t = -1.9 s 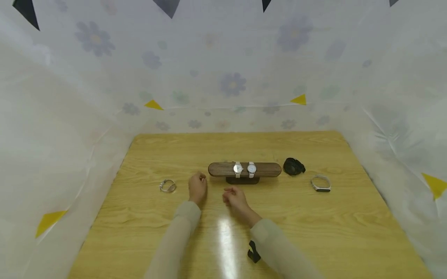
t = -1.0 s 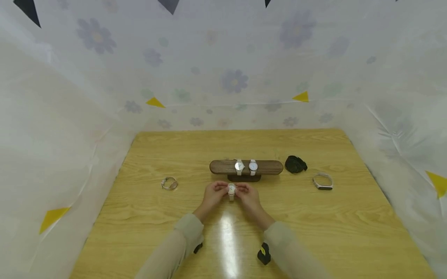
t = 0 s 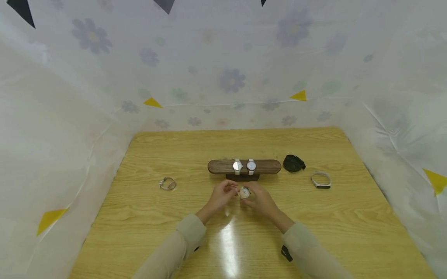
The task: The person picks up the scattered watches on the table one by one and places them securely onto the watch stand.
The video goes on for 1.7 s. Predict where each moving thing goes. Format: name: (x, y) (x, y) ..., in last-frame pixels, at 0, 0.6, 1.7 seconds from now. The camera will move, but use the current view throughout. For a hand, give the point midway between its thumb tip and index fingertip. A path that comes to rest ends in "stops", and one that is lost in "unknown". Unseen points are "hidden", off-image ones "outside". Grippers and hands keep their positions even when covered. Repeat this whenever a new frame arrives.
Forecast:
cream-strap watch with round pale dial: (244, 192) (272, 188) (283, 167)
left hand: (239, 188) (212, 180) (223, 167)
right hand: (244, 194) (270, 189) (283, 168)

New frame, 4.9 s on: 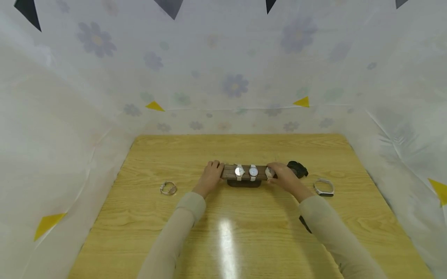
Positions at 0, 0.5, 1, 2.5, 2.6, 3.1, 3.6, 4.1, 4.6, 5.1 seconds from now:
fitness band with dark screen and light strap: (324, 188) (324, 188) (324, 188) (319, 192) (313, 195) (282, 196) (265, 196) (259, 204) (257, 204) (255, 207)
left hand: (225, 172) (225, 172) (225, 172) (230, 191) (232, 192) (245, 196) (260, 197) (257, 195) (255, 200) (257, 201)
right hand: (270, 174) (265, 174) (264, 172) (318, 197) (313, 200) (284, 194) (267, 191) (257, 198) stops

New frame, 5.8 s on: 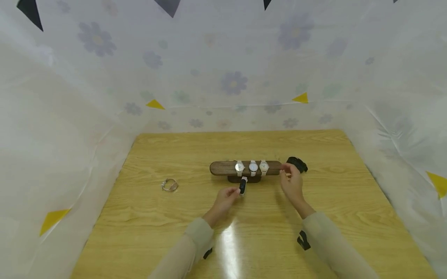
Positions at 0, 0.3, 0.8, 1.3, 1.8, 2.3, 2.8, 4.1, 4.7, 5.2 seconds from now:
fitness band with dark screen and light strap: (242, 186) (234, 185) (224, 185) (210, 182) (210, 168) (216, 167) (215, 168) (228, 167) stops
left hand: (242, 191) (234, 191) (223, 189) (211, 186) (210, 172) (216, 172) (216, 170) (228, 167) (231, 166) (202, 169)
right hand: (283, 167) (277, 167) (275, 168) stops

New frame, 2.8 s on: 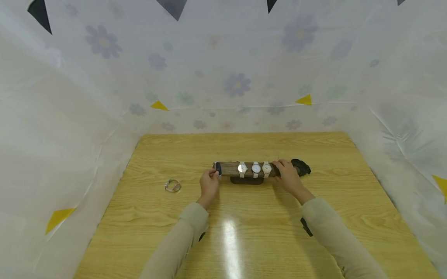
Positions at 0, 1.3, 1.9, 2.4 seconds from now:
fitness band with dark screen and light strap: (218, 169) (231, 168) stops
left hand: (219, 171) (231, 169) (233, 168) (205, 170)

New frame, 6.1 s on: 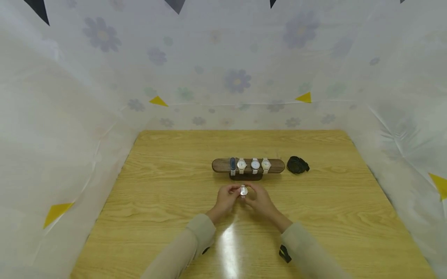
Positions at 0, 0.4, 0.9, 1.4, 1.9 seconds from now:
thin metal-band watch with white dial: (243, 191) (245, 191) (267, 187) (287, 176) (285, 167)
left hand: (243, 189) (246, 189) (218, 179) (219, 169) (226, 166)
right hand: (244, 191) (246, 192) (267, 188) (288, 176) (287, 167)

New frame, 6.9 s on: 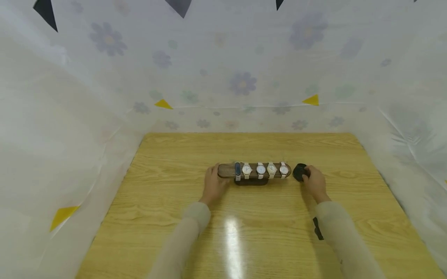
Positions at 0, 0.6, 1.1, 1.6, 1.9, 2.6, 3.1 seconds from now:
chunky black sports watch: (301, 172) (286, 192) (267, 197) (261, 202) (262, 205) (259, 193) (246, 194)
left hand: (226, 171) (237, 190) (255, 188) (261, 194) (261, 199) (256, 193) (242, 194)
right hand: (307, 172) (293, 189) (272, 191) (263, 193) (262, 195) (276, 176) (281, 171)

